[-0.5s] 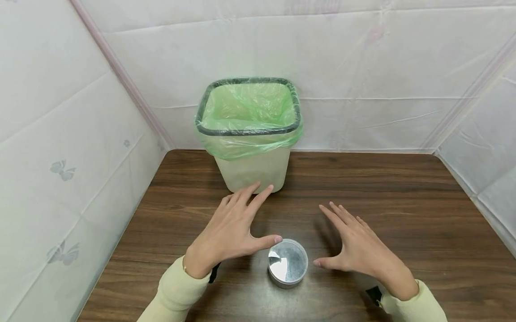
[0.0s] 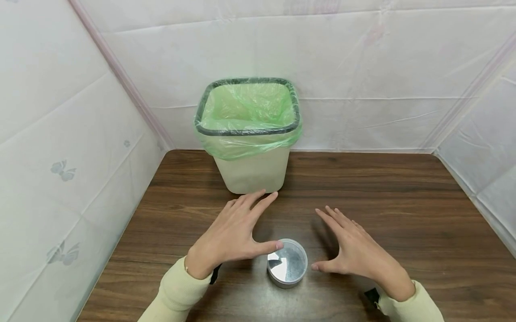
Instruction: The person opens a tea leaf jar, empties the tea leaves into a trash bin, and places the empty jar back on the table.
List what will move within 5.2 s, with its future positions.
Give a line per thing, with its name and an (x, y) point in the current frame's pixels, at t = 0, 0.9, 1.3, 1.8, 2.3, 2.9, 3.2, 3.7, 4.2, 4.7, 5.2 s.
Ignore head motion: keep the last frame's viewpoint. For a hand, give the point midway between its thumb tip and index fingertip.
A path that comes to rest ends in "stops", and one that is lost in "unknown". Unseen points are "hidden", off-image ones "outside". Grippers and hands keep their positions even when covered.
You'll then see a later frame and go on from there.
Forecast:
clear plastic tea leaf jar: (286, 267) (286, 267) (286, 267) (286, 267) (286, 267) (286, 267) (286, 267) (286, 267) (286, 267) (294, 268) (299, 267)
left hand: (273, 219) (282, 230) (284, 233) (288, 240) (293, 247) (293, 252) (295, 256) (297, 261) (300, 270) stops
right hand: (308, 238) (307, 241) (306, 242) (304, 245) (303, 249) (301, 250) (298, 252) (294, 258) (289, 262) (287, 261) (285, 266)

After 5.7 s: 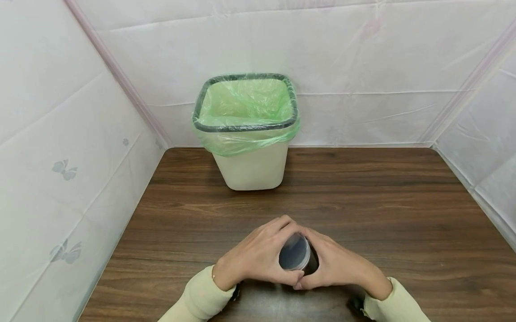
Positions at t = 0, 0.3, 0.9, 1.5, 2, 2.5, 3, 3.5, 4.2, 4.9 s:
clear plastic tea leaf jar: (300, 257) (301, 254) (303, 245) (305, 247) (308, 260) (307, 263) (306, 265) (305, 244) (306, 245) (306, 252)
clear round jar lid: (293, 251) (293, 249) (294, 239) (296, 243) (300, 257) (305, 266) (297, 260) (296, 241) (297, 242) (298, 249)
left hand: (298, 256) (299, 254) (299, 241) (304, 240) (315, 265) (320, 275) (312, 264) (306, 236) (308, 239) (314, 253)

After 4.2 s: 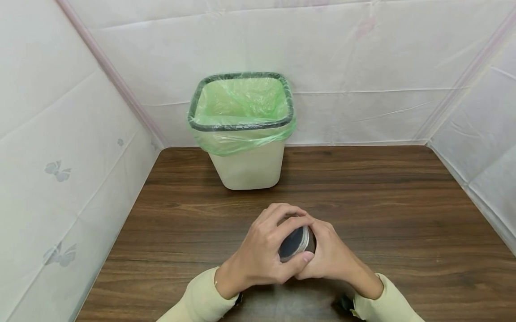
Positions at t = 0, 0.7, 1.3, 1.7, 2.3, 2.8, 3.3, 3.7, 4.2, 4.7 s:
clear plastic tea leaf jar: (303, 243) (303, 251) (306, 261) (305, 265) (305, 260) (307, 249) (307, 249) (306, 248) (306, 255) (312, 269)
clear round jar lid: (294, 241) (295, 247) (299, 257) (298, 261) (296, 257) (298, 245) (297, 245) (296, 245) (297, 251) (304, 260)
left hand: (305, 237) (312, 252) (315, 272) (313, 272) (311, 262) (309, 243) (308, 242) (312, 246) (312, 261) (319, 278)
right hand: (284, 245) (282, 253) (290, 257) (290, 269) (291, 267) (287, 252) (287, 252) (288, 255) (289, 261) (299, 262)

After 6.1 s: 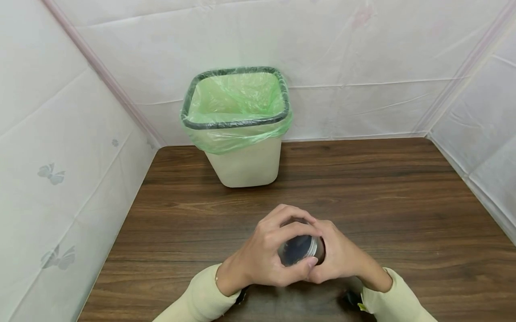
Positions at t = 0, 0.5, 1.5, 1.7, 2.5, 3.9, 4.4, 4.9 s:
clear plastic tea leaf jar: (308, 249) (308, 249) (311, 260) (310, 265) (306, 254) (306, 243) (306, 256) (310, 275)
clear round jar lid: (298, 245) (297, 245) (304, 251) (302, 258) (296, 251) (294, 240) (295, 253) (303, 272)
left hand: (311, 248) (311, 248) (314, 269) (318, 271) (310, 256) (307, 240) (310, 263) (322, 290)
right hand: (293, 256) (293, 256) (300, 255) (300, 262) (291, 264) (289, 246) (288, 262) (299, 279)

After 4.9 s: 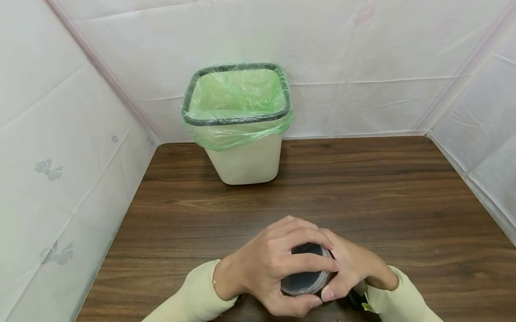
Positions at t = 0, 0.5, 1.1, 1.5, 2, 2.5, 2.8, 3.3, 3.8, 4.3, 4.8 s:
clear plastic tea leaf jar: (310, 272) (311, 263) (309, 251) (309, 249) (311, 247) (313, 245) (313, 241) (316, 239) (317, 235) (318, 233) (318, 231)
clear round jar lid: (304, 269) (301, 261) (297, 248) (296, 246) (292, 244) (288, 242) (285, 240) (281, 240) stops
left hand: (322, 286) (316, 269) (311, 250) (310, 248) (305, 241) (302, 238) (300, 238) (296, 236) (295, 237) (293, 239) (291, 239)
right hand: (300, 275) (294, 271) (292, 257) (292, 255) (289, 250) (291, 250) (293, 247) (296, 243) (299, 239) (302, 237) (304, 235)

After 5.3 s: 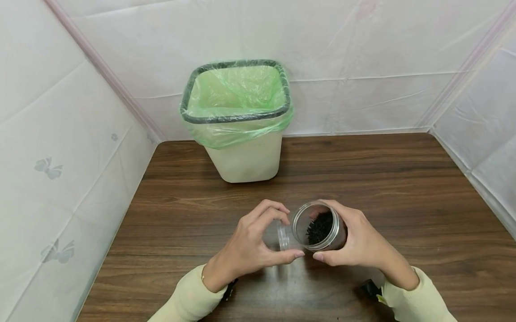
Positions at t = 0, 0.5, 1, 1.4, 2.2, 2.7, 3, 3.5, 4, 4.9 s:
clear plastic tea leaf jar: (319, 228) (320, 226) (321, 223) (322, 221) (323, 218) (324, 217) (324, 215) (322, 211) (322, 210) (323, 205)
clear round jar lid: (281, 236) (282, 237) (284, 236) (284, 236) (283, 236) (283, 238) (284, 239) (283, 242) (283, 244) (284, 251)
left hand: (289, 241) (288, 241) (285, 244) (284, 245) (283, 247) (284, 249) (284, 249) (284, 251) (282, 254) (285, 255)

